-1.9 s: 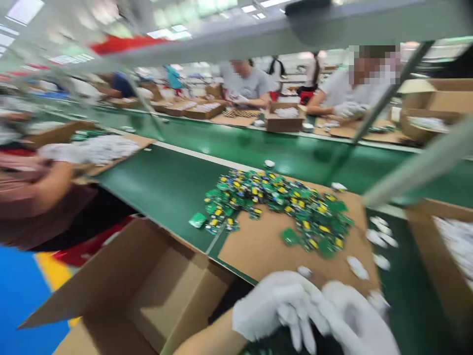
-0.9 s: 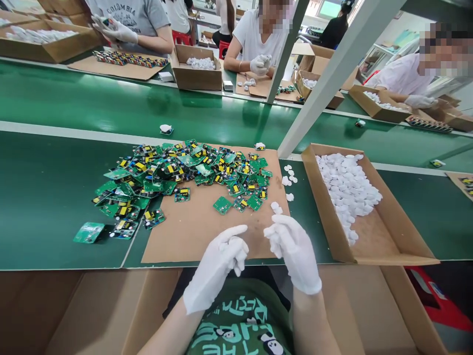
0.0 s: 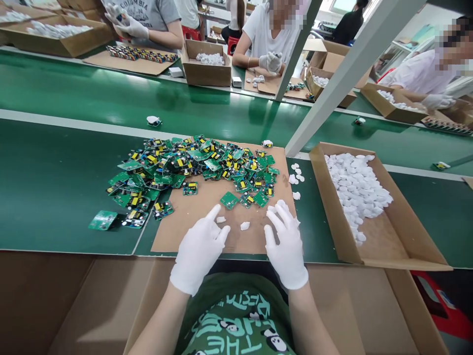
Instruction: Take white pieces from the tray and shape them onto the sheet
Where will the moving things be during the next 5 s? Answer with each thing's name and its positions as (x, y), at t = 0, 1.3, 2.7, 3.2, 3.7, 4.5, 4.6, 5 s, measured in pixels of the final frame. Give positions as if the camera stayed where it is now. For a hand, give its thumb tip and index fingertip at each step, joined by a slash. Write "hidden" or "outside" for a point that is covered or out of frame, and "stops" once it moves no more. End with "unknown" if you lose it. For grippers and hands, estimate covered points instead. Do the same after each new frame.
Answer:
bunch of white pieces: hidden (241, 262) (233, 258) (239, 257) (223, 250) (240, 250) (239, 251) (236, 247)
left hand: (224, 226)/(218, 208) (244, 233)/(256, 244) (229, 235)/(248, 233) (249, 260)/(246, 228) (231, 241)/(229, 238) (246, 245)/(246, 240) (245, 240)/(244, 242) (235, 232)/(237, 225)
right hand: (269, 226)/(265, 214) (261, 246)/(253, 241) (275, 236)/(281, 228) (248, 259)/(243, 239) (273, 231)/(271, 227) (245, 250)/(246, 250) (246, 252)/(246, 256) (260, 245)/(267, 237)

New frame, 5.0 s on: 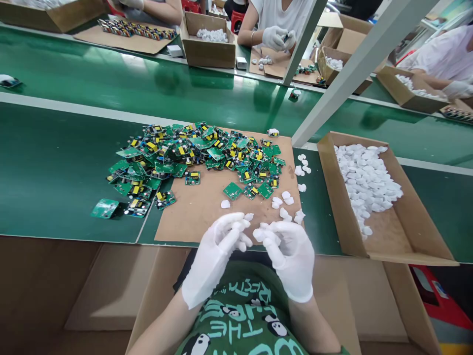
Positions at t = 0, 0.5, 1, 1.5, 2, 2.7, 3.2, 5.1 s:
bunch of white pieces: (241, 239) (232, 235) (232, 244) hidden hidden hidden hidden hidden
elongated white piece: hidden hidden (242, 249) (247, 246) (297, 223) (296, 234) stops
left hand: (240, 223)/(243, 217) (224, 218)/(228, 218) (228, 216)/(227, 215) (228, 215)/(234, 216) (229, 221)/(232, 212) (229, 222)/(231, 208) (245, 213)/(249, 208) (237, 221)/(239, 210)
right hand: (266, 237)/(273, 229) (240, 236)/(243, 232) (242, 251)/(238, 248) (254, 246)/(254, 237) (307, 228)/(301, 217) (297, 239)/(295, 227) (307, 240)/(311, 227) (352, 210)/(349, 214)

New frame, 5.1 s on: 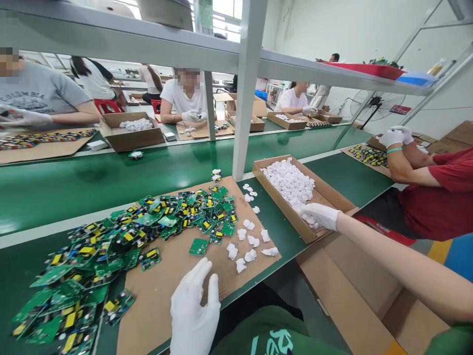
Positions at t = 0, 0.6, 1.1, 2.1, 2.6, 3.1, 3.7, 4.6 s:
bunch of white pieces: (307, 216) (306, 213) (325, 195) (231, 286) (233, 305) (230, 325) (228, 321) (227, 313)
shaped white piece: hidden hidden hidden hidden hidden (233, 271) (214, 270) (216, 268)
left hand: (210, 276)/(208, 263) (207, 283)/(206, 268) (237, 271)/(243, 258) (246, 286)/(236, 266) (241, 289)/(236, 272) (226, 292)/(238, 298) (219, 289)/(224, 276) (215, 294)/(218, 277)
right hand: (294, 208)/(295, 212) (293, 204)/(301, 212) (306, 187)/(309, 194) (243, 278)/(218, 274) (245, 287)/(241, 277) (232, 264)/(233, 257) (216, 265)/(212, 268) (234, 311)/(213, 308)

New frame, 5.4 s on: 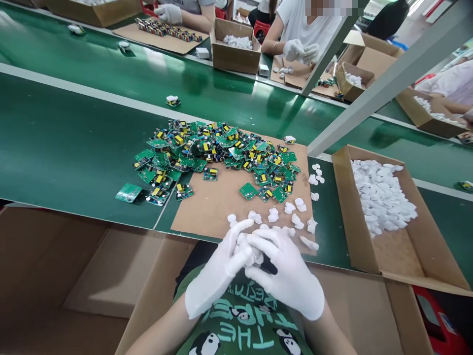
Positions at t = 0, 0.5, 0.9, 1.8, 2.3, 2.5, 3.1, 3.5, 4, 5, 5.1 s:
bunch of white pieces: (250, 252) (247, 253) (247, 248) (249, 244) (259, 240) (254, 247) (257, 244) (264, 246) (260, 246) (256, 246) (260, 244)
shaped white piece: hidden hidden hidden hidden hidden hidden hidden hidden (269, 238) (306, 179) (306, 179)
left hand: (253, 242)/(253, 224) (254, 245)/(261, 238) (254, 245)/(254, 229) (240, 227)/(252, 225) (261, 238)/(245, 208) (266, 243)/(252, 215) (253, 237)/(261, 227) (281, 258)/(271, 233) (262, 238)/(261, 239) (263, 244)/(266, 237) (259, 239)/(267, 230)
right hand: (252, 261)/(249, 243) (260, 254)/(257, 248) (260, 253)/(253, 236) (305, 190)/(306, 188) (254, 260)/(261, 232) (257, 256)/(262, 249) (311, 204)/(315, 199) (301, 232)/(295, 212) (261, 254)/(276, 243) (306, 180)/(306, 177) (301, 198)/(298, 189)

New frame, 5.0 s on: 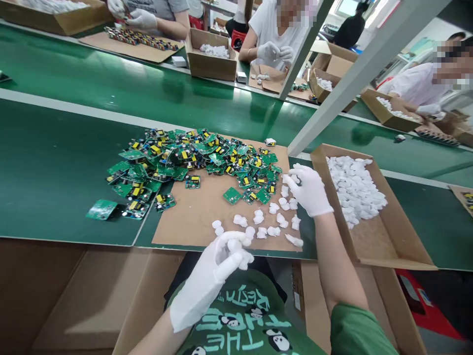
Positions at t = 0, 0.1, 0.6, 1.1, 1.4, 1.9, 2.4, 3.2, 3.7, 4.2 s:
bunch of white pieces: (238, 250) (242, 247) (243, 247) (249, 252) (246, 250) (240, 249) (224, 241) (236, 239) (245, 243) (253, 253)
shaped white piece: hidden hidden hidden hidden hidden (251, 251) (254, 233) (278, 242) (280, 242) hidden
left hand: (244, 247)/(248, 240) (240, 243)/(249, 233) (249, 246)/(245, 237) (258, 247)/(252, 252) (249, 240)/(244, 236) (234, 239)/(232, 234) (223, 226)/(221, 223) (237, 228)/(233, 221) (258, 248)/(254, 228) (253, 261)/(251, 248)
right hand: (286, 180)/(286, 177) (281, 198)/(277, 189) (249, 254)/(247, 244) (253, 260)/(258, 253) (253, 254)/(251, 233) (250, 257)/(253, 233) (257, 236)/(260, 235) (280, 249)/(278, 247) (285, 257)/(285, 244) (257, 254)/(258, 243)

